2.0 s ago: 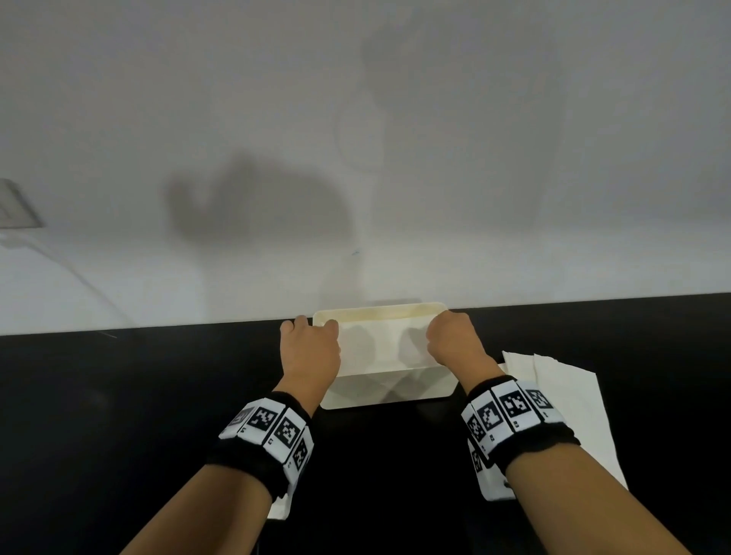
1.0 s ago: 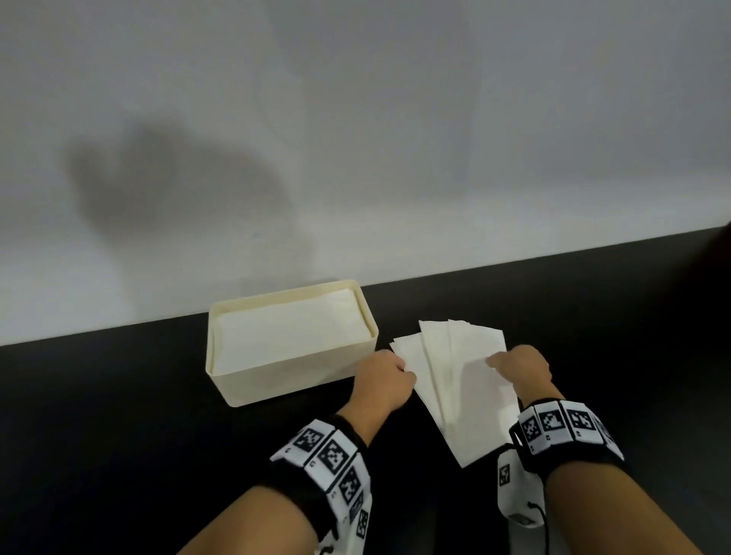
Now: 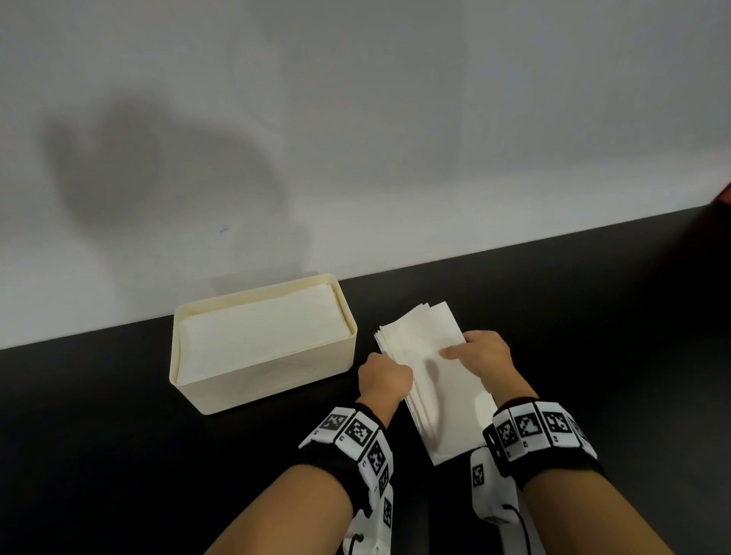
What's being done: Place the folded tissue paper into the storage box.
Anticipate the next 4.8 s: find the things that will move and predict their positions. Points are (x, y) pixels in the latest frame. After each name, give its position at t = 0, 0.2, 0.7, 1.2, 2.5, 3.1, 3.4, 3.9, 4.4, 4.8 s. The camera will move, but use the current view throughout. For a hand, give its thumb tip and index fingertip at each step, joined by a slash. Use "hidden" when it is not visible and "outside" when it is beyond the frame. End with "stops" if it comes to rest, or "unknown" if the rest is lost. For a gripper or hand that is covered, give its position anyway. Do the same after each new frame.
stack of white folded tissues: (437, 380) (432, 388) (425, 354) (269, 273) (260, 315) (262, 283) (248, 264) (251, 266) (268, 303) (269, 300)
left hand: (406, 371)/(393, 370) (412, 368)/(382, 360) (417, 330)/(404, 318) (220, 283)/(205, 270) (224, 315)/(187, 284) (238, 290)/(239, 223) (247, 256)/(234, 238) (184, 280)/(165, 265) (223, 308)/(190, 282) (223, 315)/(206, 299)
right hand: (443, 352)/(450, 350) (432, 368)/(442, 357) (417, 368)/(413, 344) (339, 273)/(342, 256) (308, 306)/(311, 285) (278, 265)/(270, 253) (257, 273)/(280, 213) (318, 266)/(321, 250) (299, 299)/(309, 268) (307, 305)/(316, 285)

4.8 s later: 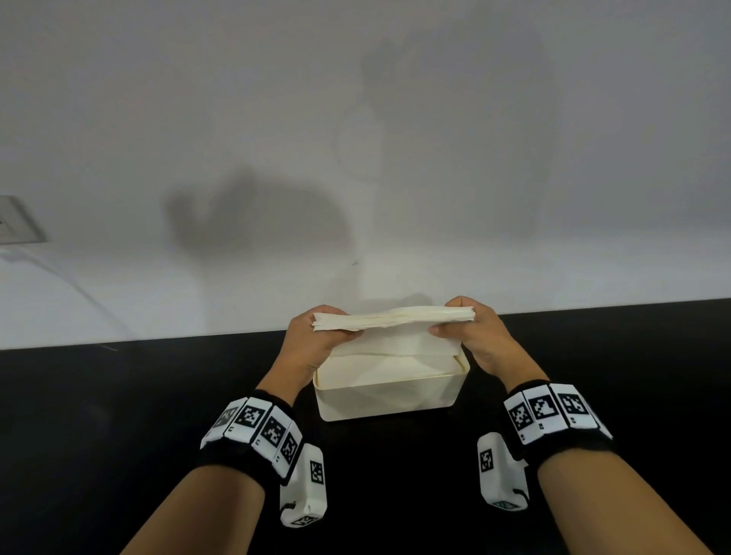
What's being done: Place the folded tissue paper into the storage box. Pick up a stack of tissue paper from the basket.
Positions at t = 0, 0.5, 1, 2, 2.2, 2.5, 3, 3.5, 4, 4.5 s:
stack of white folded tissues: (394, 328) (391, 328) (386, 348) (386, 353) (389, 353) (405, 359) stops
left hand: (361, 336)/(351, 321) (352, 337)/(340, 317) (334, 338)/(318, 318) (328, 356)/(323, 352) (327, 356)/(323, 351) (404, 351)/(412, 328) outside outside outside outside
right hand: (429, 338)/(441, 321) (433, 336)/(432, 315) (437, 335)/(431, 307) (444, 340)/(444, 335) (452, 351)/(454, 337) (521, 377)/(515, 366) outside outside outside outside

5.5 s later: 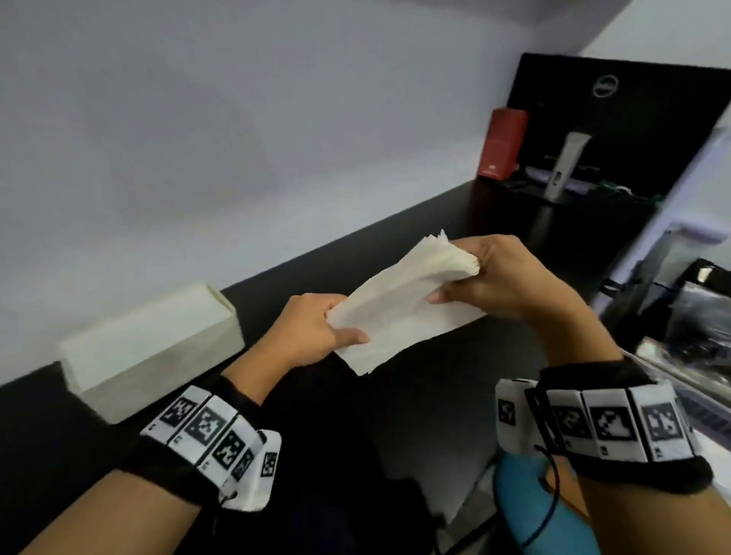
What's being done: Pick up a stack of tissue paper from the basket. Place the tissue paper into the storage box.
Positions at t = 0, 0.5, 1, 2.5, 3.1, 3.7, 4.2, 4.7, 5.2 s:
stack of white folded tissues: (405, 303) (119, 257) (135, 299) (110, 246) (107, 259) (111, 259) (116, 257) (112, 261) (137, 296)
left hand: (375, 335)/(370, 312) (54, 293)/(41, 275) (99, 319)/(70, 304) (119, 247)/(107, 235) (74, 198)/(71, 207) (24, 201)/(52, 211) (130, 245)/(94, 236) (70, 265)/(52, 261) (114, 315)/(78, 294)
right hand: (432, 299)/(431, 280) (183, 262)/(187, 234) (183, 298)/(186, 278) (123, 294)/(126, 268) (114, 275)/(126, 248) (118, 280)/(128, 262) (124, 289)/(127, 266) (177, 280)/(183, 265) (180, 286)/(182, 267)

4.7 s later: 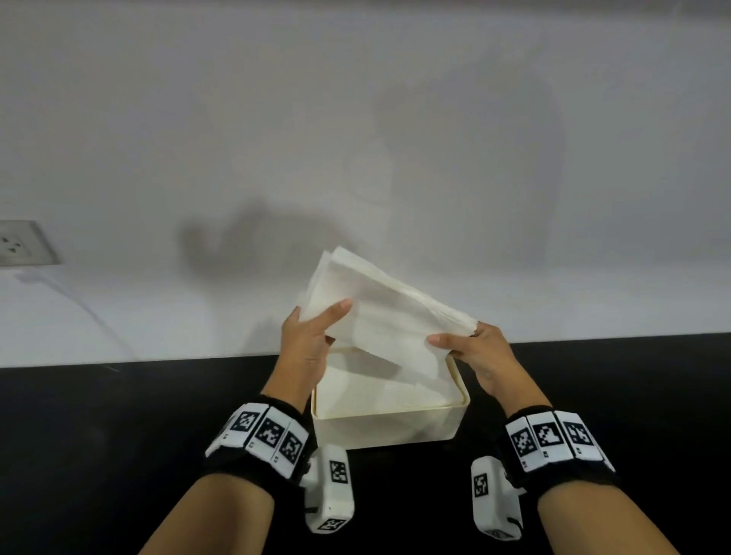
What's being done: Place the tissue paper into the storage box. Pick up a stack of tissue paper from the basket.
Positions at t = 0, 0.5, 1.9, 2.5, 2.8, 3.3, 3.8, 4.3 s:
stack of white folded tissues: (388, 315) (391, 355) (386, 376) (386, 380) (388, 383) (385, 393) stops
left hand: (353, 302)/(341, 291) (361, 355)/(343, 323) (329, 354)/(317, 333) (329, 371)/(325, 356) (328, 367)/(323, 356) (477, 406)/(470, 395) outside unknown
right hand: (425, 344)/(435, 328) (424, 349)/(432, 329) (439, 358)/(444, 333) (443, 362)/(449, 366) (451, 364)/(455, 369) (562, 461)/(560, 438) unknown

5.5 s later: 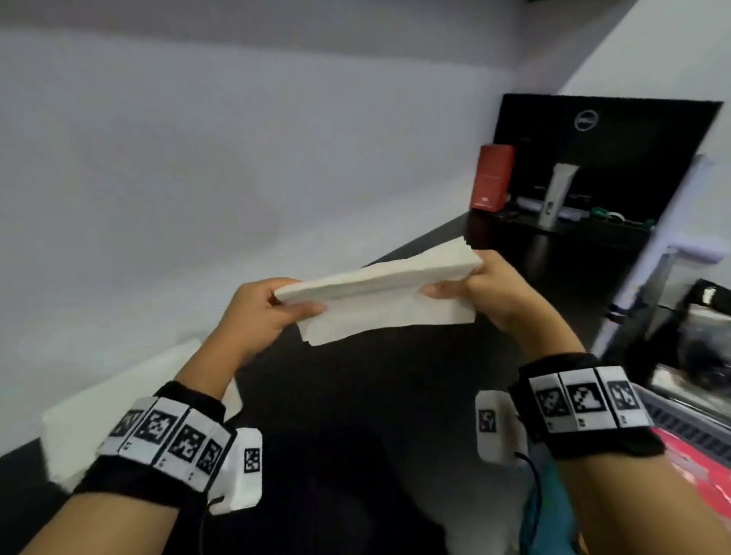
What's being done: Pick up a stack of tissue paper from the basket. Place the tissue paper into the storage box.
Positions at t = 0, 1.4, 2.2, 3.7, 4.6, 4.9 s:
stack of white folded tissues: (383, 295) (128, 345) (98, 342) (149, 370) (149, 389) (153, 392)
left hand: (331, 307)/(324, 298) (80, 355)/(31, 321) (55, 372)/(24, 363) (150, 356)/(138, 352) (57, 420)/(37, 414) (73, 421)/(48, 411)
right hand: (427, 297)/(426, 273) (163, 332)/(163, 314) (159, 334)/(164, 318) (166, 360)/(162, 347) (191, 337)/(205, 341) (197, 348)/(207, 342)

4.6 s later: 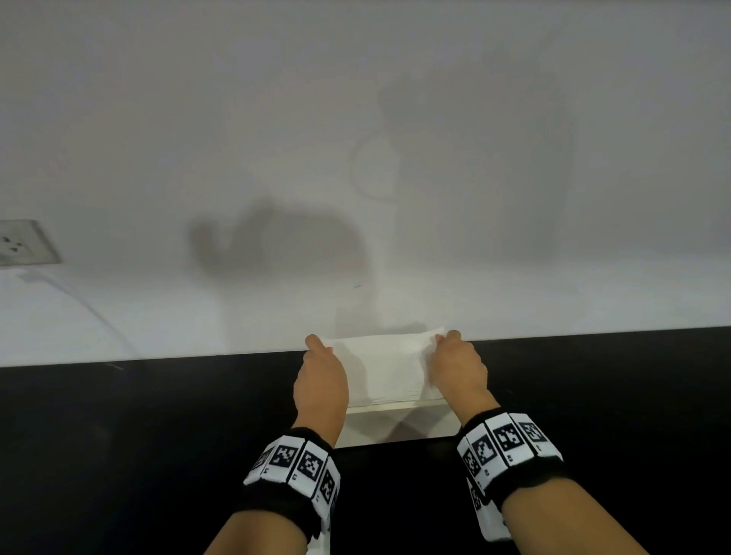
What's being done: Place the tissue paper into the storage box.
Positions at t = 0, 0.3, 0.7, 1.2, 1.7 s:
left hand: (324, 358)/(313, 344) (332, 365)/(321, 346) (335, 367)/(328, 351) stops
right hand: (440, 336)/(448, 344) (442, 350)/(449, 346) (446, 362)/(449, 352) (445, 349)/(442, 334) (447, 356)/(439, 342)

